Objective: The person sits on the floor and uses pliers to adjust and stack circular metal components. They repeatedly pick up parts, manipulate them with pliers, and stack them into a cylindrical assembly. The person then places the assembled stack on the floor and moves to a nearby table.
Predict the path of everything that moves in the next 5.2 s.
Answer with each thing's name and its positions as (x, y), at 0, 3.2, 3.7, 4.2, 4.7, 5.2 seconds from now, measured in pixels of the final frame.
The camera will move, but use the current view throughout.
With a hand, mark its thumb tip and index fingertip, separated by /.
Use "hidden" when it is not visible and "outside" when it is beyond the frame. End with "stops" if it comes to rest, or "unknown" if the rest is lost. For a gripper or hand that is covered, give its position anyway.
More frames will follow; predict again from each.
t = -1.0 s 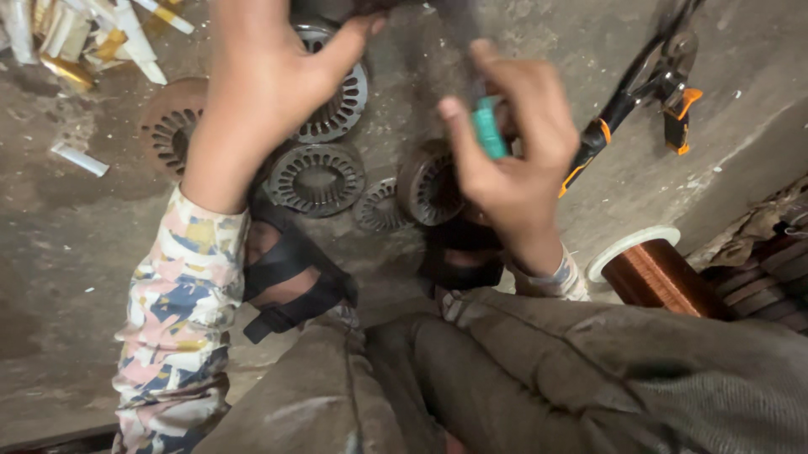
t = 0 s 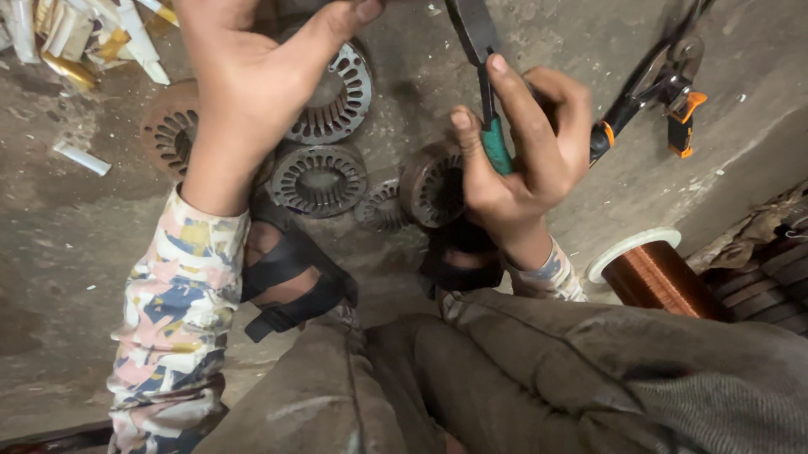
green-handled needle-nose pliers: (482, 61) (456, 49) (466, 61) (510, 75) (651, 164) (540, 200)
left hand: (362, 2)/outside outside/(287, 5) unknown
right hand: (456, 111)/(501, 67) (467, 143)/(460, 118) (479, 165)/(454, 134) (483, 112)/(500, 74) (678, 229)/(667, 197) (619, 238)/(594, 201)

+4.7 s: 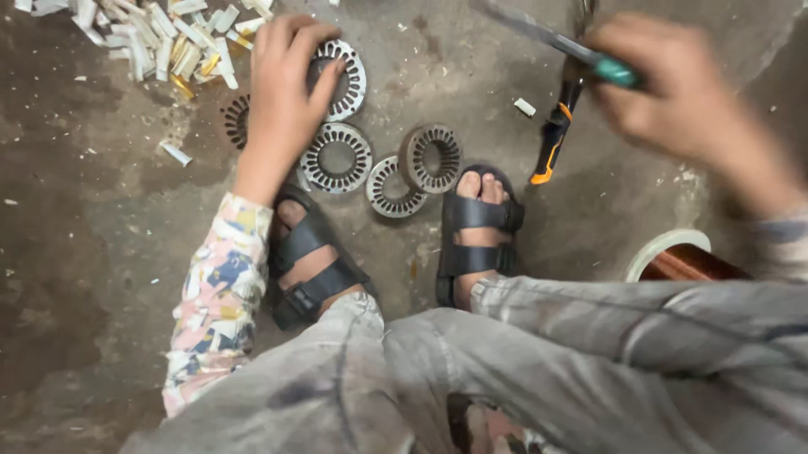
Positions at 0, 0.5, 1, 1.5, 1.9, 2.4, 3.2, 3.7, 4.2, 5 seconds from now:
green-handled needle-nose pliers: (558, 42) (514, 141) (520, 107) (476, 128) (455, 112) (447, 122) (438, 130) (448, 116) (444, 128) (453, 124)
thick rusty stator core: (432, 158) (432, 158) (396, 104) (388, 100) (380, 94) (377, 95) (374, 103) (379, 99) stops
left hand: (330, 58)/(323, 34) (429, 203)/(439, 160) (396, 132)/(373, 110) (386, 134)/(357, 92) (378, 128)/(345, 87) (375, 126)/(341, 83) (372, 135)/(338, 97) (374, 128)/(340, 94) (374, 126)/(341, 87) (374, 122)/(342, 83)
right hand: (602, 89)/(582, 65) (587, 153)/(560, 135) (564, 138)/(555, 124) (530, 155)/(517, 132) (503, 136)/(497, 123) (493, 133)/(473, 136) (487, 123)/(475, 148) (505, 95)/(500, 131) (492, 134)/(473, 143) (482, 138)/(471, 141)

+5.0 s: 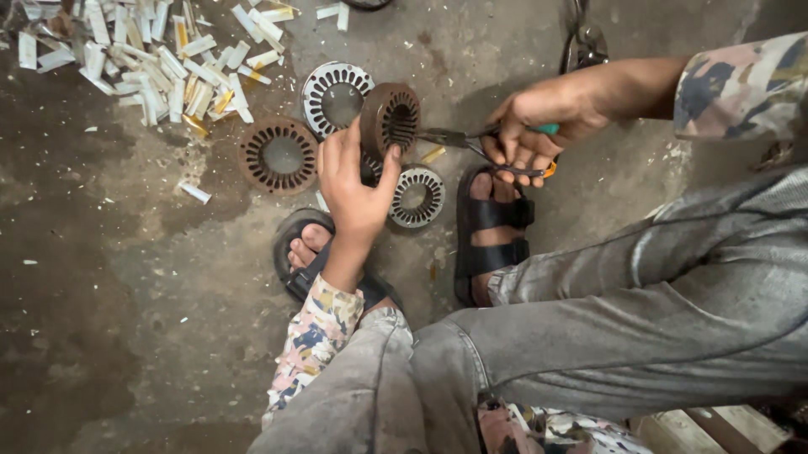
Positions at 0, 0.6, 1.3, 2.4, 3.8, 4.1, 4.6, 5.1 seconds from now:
green-handled needle-nose pliers: (463, 140) (461, 135) (447, 104) (463, 116) (528, 201) (523, 200) (512, 200) (511, 205)
thick rusty stator core: (391, 120) (397, 139) (387, 122) (381, 106) (424, 203) (433, 208) (400, 194) (390, 194)
left hand: (394, 150)/(361, 117) (406, 160)/(367, 137) (397, 149)/(358, 111) (381, 138)/(346, 103) (419, 292)/(400, 148) (420, 297)/(417, 169) (398, 289)/(373, 134) (398, 288)/(358, 131)
right hand: (494, 151)/(480, 154) (501, 144)/(483, 138) (497, 121)/(474, 100) (499, 125)/(499, 136) (612, 234)/(595, 235) (592, 229)/(572, 239) (585, 224)/(564, 240) (595, 238)/(572, 248)

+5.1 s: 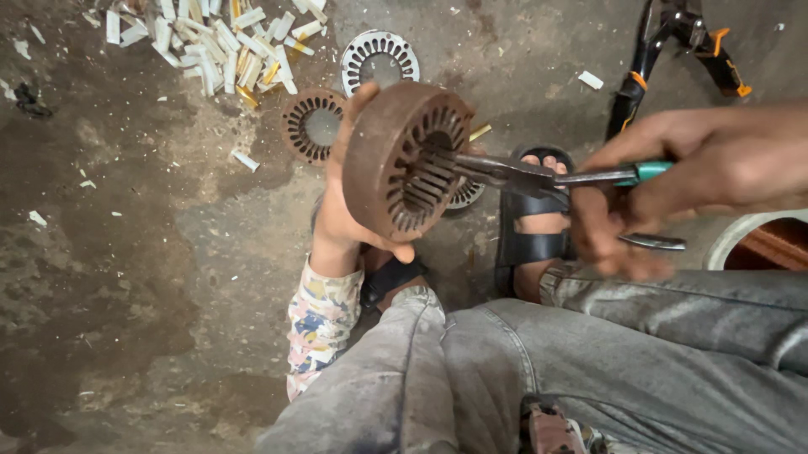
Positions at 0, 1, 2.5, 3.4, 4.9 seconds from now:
green-handled needle-nose pliers: (545, 182) (480, 183) (415, 155) (410, 150) (416, 163)
thick rusty stator core: (408, 161) (393, 128) (355, 93) (362, 95) (361, 98)
left hand: (411, 260)/(377, 94) (437, 142)/(372, 92) (343, 102)/(300, 72) (349, 71)/(328, 70) (341, 74)/(317, 77)
right hand: (643, 225)/(613, 234) (512, 237)/(498, 244) (443, 197)/(432, 198) (452, 194)/(441, 195) (467, 211)/(444, 210)

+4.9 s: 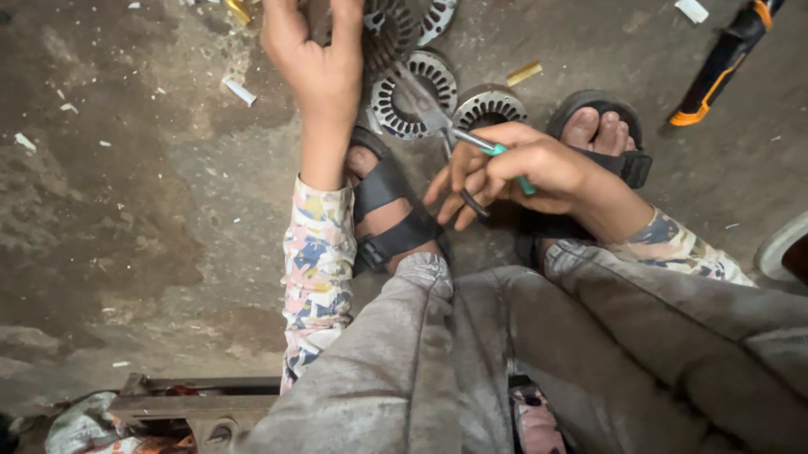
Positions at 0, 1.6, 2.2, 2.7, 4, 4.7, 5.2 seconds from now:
green-handled needle-nose pliers: (438, 121) (427, 107) (439, 117) (442, 102) (467, 130) (476, 104) (471, 95)
thick rusty stator core: (376, 25) (372, 26) (378, 29) hidden (385, 50) (404, 45) (420, 74)
left hand: outside (339, 2)/outside outside unknown
right hand: (494, 186)/(466, 183) (469, 171)/(458, 170) (481, 178)/(456, 181) (487, 161)/(481, 157) (495, 199)/(489, 200) (496, 142)/(496, 125) (490, 122)/(499, 101)

